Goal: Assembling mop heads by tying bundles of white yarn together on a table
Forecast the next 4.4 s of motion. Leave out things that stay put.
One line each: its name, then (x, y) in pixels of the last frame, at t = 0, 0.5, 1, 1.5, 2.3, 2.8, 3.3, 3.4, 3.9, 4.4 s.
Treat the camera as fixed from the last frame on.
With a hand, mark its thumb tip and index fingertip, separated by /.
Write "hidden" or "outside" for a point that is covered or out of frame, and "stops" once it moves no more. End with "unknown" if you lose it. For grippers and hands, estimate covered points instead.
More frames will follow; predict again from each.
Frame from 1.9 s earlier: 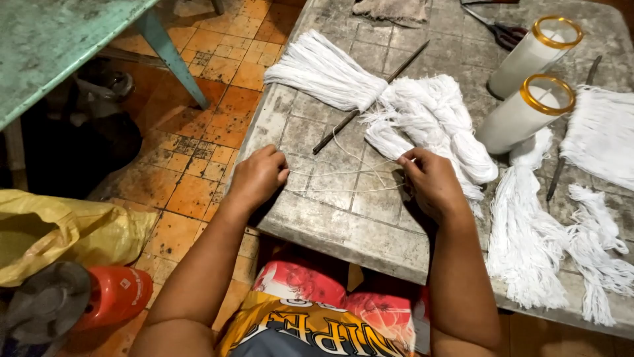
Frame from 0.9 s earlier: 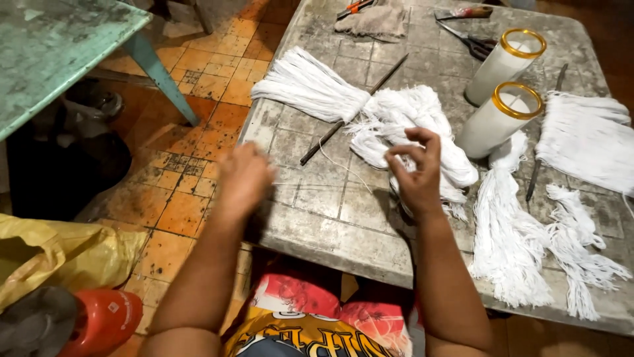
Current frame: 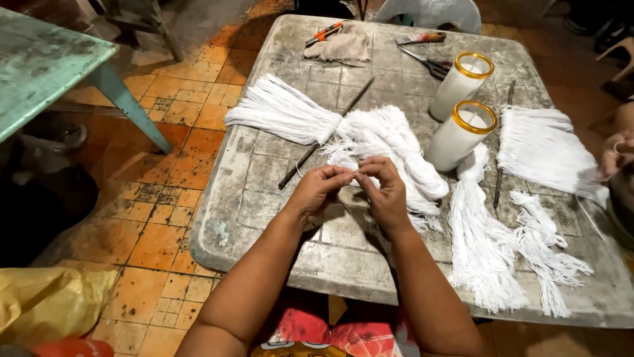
thin white string: (353, 178) (352, 195) (352, 175) (352, 176) (346, 187) (333, 200) (321, 200) (314, 179) (345, 202) (312, 203)
left hand: (357, 177)/(355, 175) (361, 194)/(361, 186) (350, 176)/(348, 175) (351, 174)/(349, 170) (353, 180)/(353, 176) (304, 183)/(301, 184) (308, 165)/(305, 165) (281, 158)/(278, 160) (325, 195)/(327, 201) (240, 206)/(240, 203)
right hand: (353, 177)/(355, 173) (346, 175)/(337, 176) (354, 173)/(355, 173) (353, 177)/(357, 171) (333, 215)/(329, 200) (476, 165)/(481, 156) (331, 213)/(324, 204) (337, 197)/(333, 192) (365, 179)/(365, 179) (371, 189)/(372, 189)

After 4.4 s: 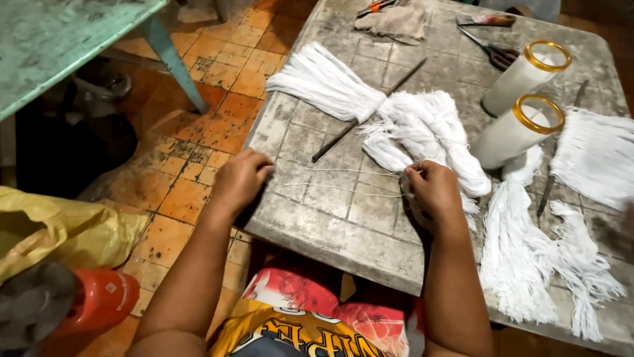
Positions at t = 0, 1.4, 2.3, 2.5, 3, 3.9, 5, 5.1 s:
thin white string: (342, 178) (353, 185) (359, 180) (352, 175) (384, 180) (338, 181) stops
left hand: (271, 171)/(271, 168) (289, 175)/(288, 167) (276, 161)/(279, 161) (252, 171)/(249, 173) (354, 182)/(351, 178) (291, 185)/(282, 184) (276, 183)/(281, 184) (274, 183)/(281, 183)
right hand: (405, 174)/(406, 174) (441, 151)/(436, 158) (416, 157)/(416, 164) (416, 159)/(414, 166) (419, 155)/(417, 160) (389, 166)/(394, 167) stops

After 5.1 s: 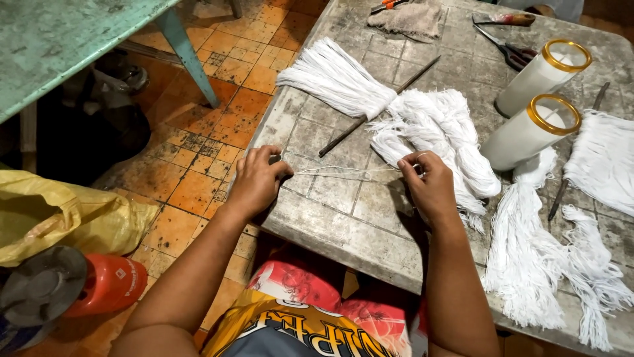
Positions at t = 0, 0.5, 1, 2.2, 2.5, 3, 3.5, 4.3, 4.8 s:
thin white string: (343, 173) (346, 171) (353, 166) (427, 152) (419, 150) (407, 174) (416, 158) (422, 155) (406, 166)
left hand: (281, 177)/(288, 177) (281, 179)/(292, 176) (293, 185)/(295, 182) (423, 155)/(425, 145) (423, 153)/(423, 147) (416, 175)/(417, 168) (410, 157)/(410, 153) (418, 156)/(417, 149) (414, 153)/(415, 148)
right hand: (400, 163)/(405, 166) (407, 161)/(407, 166) (437, 156)/(430, 158) (417, 148)/(419, 145) (416, 149)/(419, 147) (397, 164)/(393, 148) (420, 152)/(418, 153) (440, 149)/(433, 152) (384, 186)/(388, 186)

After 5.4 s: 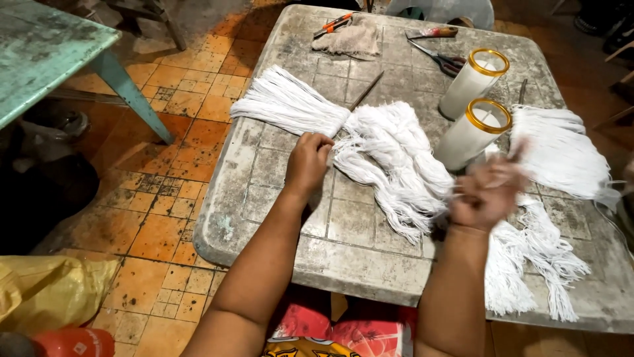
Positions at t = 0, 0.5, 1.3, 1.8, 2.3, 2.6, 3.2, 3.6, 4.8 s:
wooden stick with white yarn tied on: (307, 109) (307, 109) (307, 109) (307, 109) (307, 109) (307, 109) (307, 109) (297, 117) (494, 194)
thin white string: (406, 171) (377, 168) (381, 167) (378, 170) (382, 170) (373, 179) (376, 181) hidden hidden
thick loose bundle of white yarn: (388, 159) (390, 152) (391, 151) (393, 149) (387, 150) (388, 142) (384, 153) (382, 153) (367, 161)
left hand: (328, 146)/(332, 145) (346, 157)/(347, 153) (351, 163)/(348, 160) (356, 163)/(355, 159) (353, 169)/(350, 167) (352, 170)/(352, 157) (325, 165)/(325, 144) (295, 159)/(292, 160) (462, 260)/(443, 244)
right hand: (525, 168)/(525, 141) (363, 184)/(371, 173) (364, 185)/(368, 173) (361, 185)/(365, 175) (364, 188)/(372, 174) (357, 194)/(364, 172) (353, 206)/(366, 165) (362, 196)/(382, 162) (591, 103)/(514, 97)

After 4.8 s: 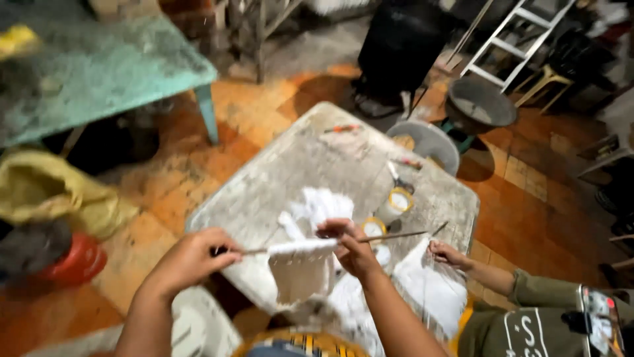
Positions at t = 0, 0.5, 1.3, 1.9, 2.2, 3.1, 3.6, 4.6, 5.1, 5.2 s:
wooden stick with white yarn tied on: (300, 258) (313, 273) outside outside outside outside outside outside outside outside
left hand: (239, 259)/(241, 254) (245, 304)/(236, 260) outside outside outside outside outside outside outside outside
right hand: (342, 238)/(329, 222) (365, 241)/(353, 251) outside outside outside outside outside outside outside outside

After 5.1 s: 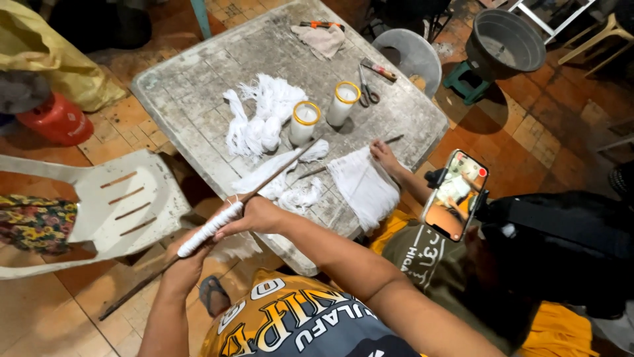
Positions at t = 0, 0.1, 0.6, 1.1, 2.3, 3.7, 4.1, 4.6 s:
wooden stick with white yarn tied on: (213, 230) (209, 229) (182, 206) (183, 208) (221, 87) stops
thin white string: hidden hidden hidden hidden (307, 177) (316, 187) (311, 154) (270, 121)
left hand: (218, 241)/(214, 227) (214, 243)/(208, 226) (85, 281)/(95, 268) (123, 217)/(136, 214) (325, 76)/(334, 70) (460, 100)/(497, 89) (291, 65)/(291, 55) (257, 121)/(258, 126)
right hand: (219, 238)/(222, 225) (209, 236)/(207, 223) (167, 211)/(169, 199) (173, 197)/(175, 185) (285, 172)/(296, 161) (296, 178)/(304, 168) (291, 146)/(309, 134) (247, 117)/(275, 96)

